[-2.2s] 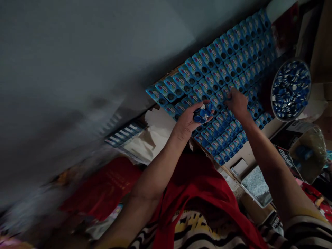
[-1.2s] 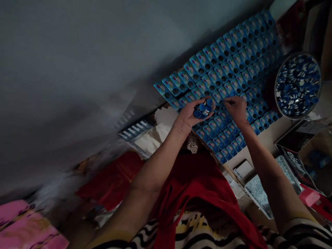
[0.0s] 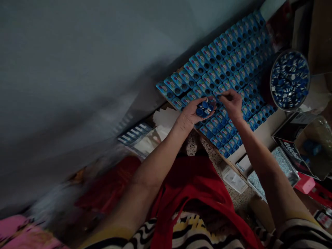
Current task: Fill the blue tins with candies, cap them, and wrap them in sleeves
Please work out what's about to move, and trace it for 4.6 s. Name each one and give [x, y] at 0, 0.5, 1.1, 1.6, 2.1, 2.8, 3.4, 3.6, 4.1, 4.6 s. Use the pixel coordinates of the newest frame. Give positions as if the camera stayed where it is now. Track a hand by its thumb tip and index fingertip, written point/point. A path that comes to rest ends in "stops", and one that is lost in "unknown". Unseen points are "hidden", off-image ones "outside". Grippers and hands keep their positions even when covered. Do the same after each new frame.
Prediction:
handful of blue caps: [205, 109] [201, 109] [205, 112] [195, 108] [195, 107] [195, 106] [200, 104] [197, 101] [192, 94] [191, 97]
left hand: [206, 98]/[208, 98] [203, 99]/[209, 100] [208, 102]/[213, 103] [196, 97]/[203, 98] unknown
right hand: [220, 98]/[218, 97] [220, 104]/[221, 97] [217, 101]/[212, 98] [217, 110]/[217, 105] [204, 102]/[204, 100] [212, 115]/[213, 111] [207, 97]/[206, 98] [205, 103]/[205, 105] [208, 117]/[207, 115] [207, 118]/[209, 116]

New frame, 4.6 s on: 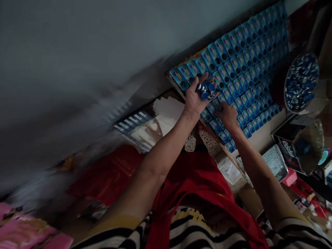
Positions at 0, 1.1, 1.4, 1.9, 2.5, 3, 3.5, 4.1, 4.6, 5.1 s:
handful of blue caps: [206, 90] [200, 89] [198, 91] [207, 95] [215, 88] [214, 80] [218, 83] [213, 86] [213, 85] [217, 91]
left hand: [198, 77]/[208, 70] [191, 76]/[201, 69] [189, 75]/[200, 70] [201, 81]/[211, 78] [209, 74]/[219, 72] [206, 65]/[217, 63] [211, 68]/[221, 66] [208, 73]/[218, 72] [210, 70]/[219, 69] [218, 77]/[223, 77]
right hand: [218, 112]/[220, 111] [212, 116]/[209, 116] [212, 115]/[211, 106] [216, 95]/[213, 92] [244, 84]/[242, 82] [240, 69]/[239, 72] [237, 72]/[240, 68] [237, 78]/[235, 75] [230, 69]/[234, 68] [225, 87]/[221, 83]

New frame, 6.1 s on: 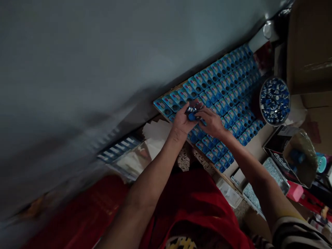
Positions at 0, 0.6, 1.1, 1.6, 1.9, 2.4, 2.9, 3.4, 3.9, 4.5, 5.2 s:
handful of blue caps: [192, 113] [181, 114] [190, 114] [193, 122] [194, 122] [192, 125] [197, 123] [185, 120] [185, 117] [179, 125] [179, 125]
small blue cap: hidden hidden hidden [197, 114] [197, 114] [200, 117] [205, 115] [208, 118] [204, 107] hidden hidden
left hand: [190, 101]/[197, 98] [180, 104]/[184, 102] [185, 98]/[194, 101] [191, 102]/[198, 111] [194, 104]/[198, 112] [198, 117]/[200, 115] [203, 114]/[202, 115] [188, 117]/[186, 116] [189, 117]/[187, 117] [184, 109]/[186, 115] [188, 112]/[185, 115]
right hand: [200, 119]/[195, 117] [210, 109]/[209, 108] [204, 102]/[206, 102] [198, 116]/[194, 115] [199, 116]/[195, 113] [201, 116]/[204, 113] [204, 114]/[206, 111] [206, 115]/[206, 113] [201, 108]/[204, 106] [200, 115]/[197, 114] [186, 114]/[184, 111]

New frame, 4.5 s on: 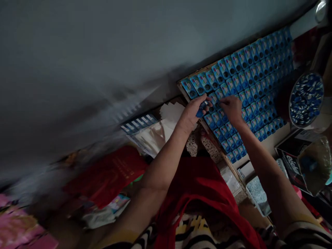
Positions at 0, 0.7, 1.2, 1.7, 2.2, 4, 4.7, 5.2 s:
handful of blue caps: [202, 109] [203, 110] [194, 112] [196, 112] [184, 111] [191, 120] [185, 107] [197, 109]
left hand: [211, 94]/[210, 101] [214, 98]/[210, 101] [203, 94]/[196, 102] [202, 93]/[195, 102] [185, 92]/[187, 101] [199, 105]/[194, 110] [176, 86]/[191, 89] [190, 89]/[202, 92]
right hand: [221, 104]/[218, 102] [211, 100]/[209, 96] [215, 108]/[212, 108] [209, 105]/[209, 100] [205, 107]/[202, 106] [199, 110]/[194, 110] [195, 78]/[201, 79] [202, 97]/[199, 97]

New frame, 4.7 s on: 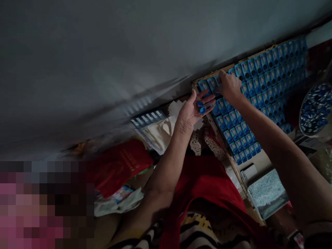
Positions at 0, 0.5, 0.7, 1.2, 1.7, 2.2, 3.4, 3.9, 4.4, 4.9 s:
handful of blue caps: [201, 107] [211, 110] [208, 104] [206, 98] [212, 107] [213, 101] hidden hidden [311, 107] [315, 106]
small blue cap: hidden [215, 102] [226, 86] [224, 85] hidden hidden hidden hidden hidden hidden
left hand: [195, 86]/[208, 90] [208, 90]/[218, 94] [205, 84]/[215, 87] [201, 78]/[211, 79] [212, 89]/[219, 89] [209, 80]/[219, 79] [331, 91]/outside [314, 101]/[317, 103] [320, 99]/[322, 100] [322, 98]/[327, 100]
right hand: [212, 79]/[217, 82] [218, 99]/[215, 98] [226, 87]/[225, 88] [218, 79]/[221, 80] [231, 88]/[229, 89] [225, 87]/[225, 86] outside/[325, 101] [315, 104]/[315, 101] [331, 105]/[327, 102] outside

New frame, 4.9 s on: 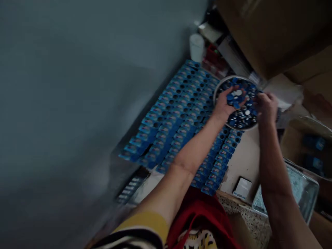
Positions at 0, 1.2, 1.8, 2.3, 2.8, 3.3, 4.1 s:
handful of blue caps: [236, 98] [149, 144] [158, 146] [150, 140] [153, 138] [158, 135] [153, 129]
left hand: [235, 87]/[239, 87] [139, 136]/[145, 130] [152, 137]/[156, 133] [142, 131]/[148, 125] [144, 128]/[149, 123] [151, 125]/[156, 121] [142, 122]/[145, 116]
right hand: [261, 92]/[262, 96] [159, 120]/[157, 117] [160, 139]/[155, 139] [163, 113]/[163, 115] [161, 115]/[158, 114] [164, 116]/[162, 117] [152, 119]/[158, 121]

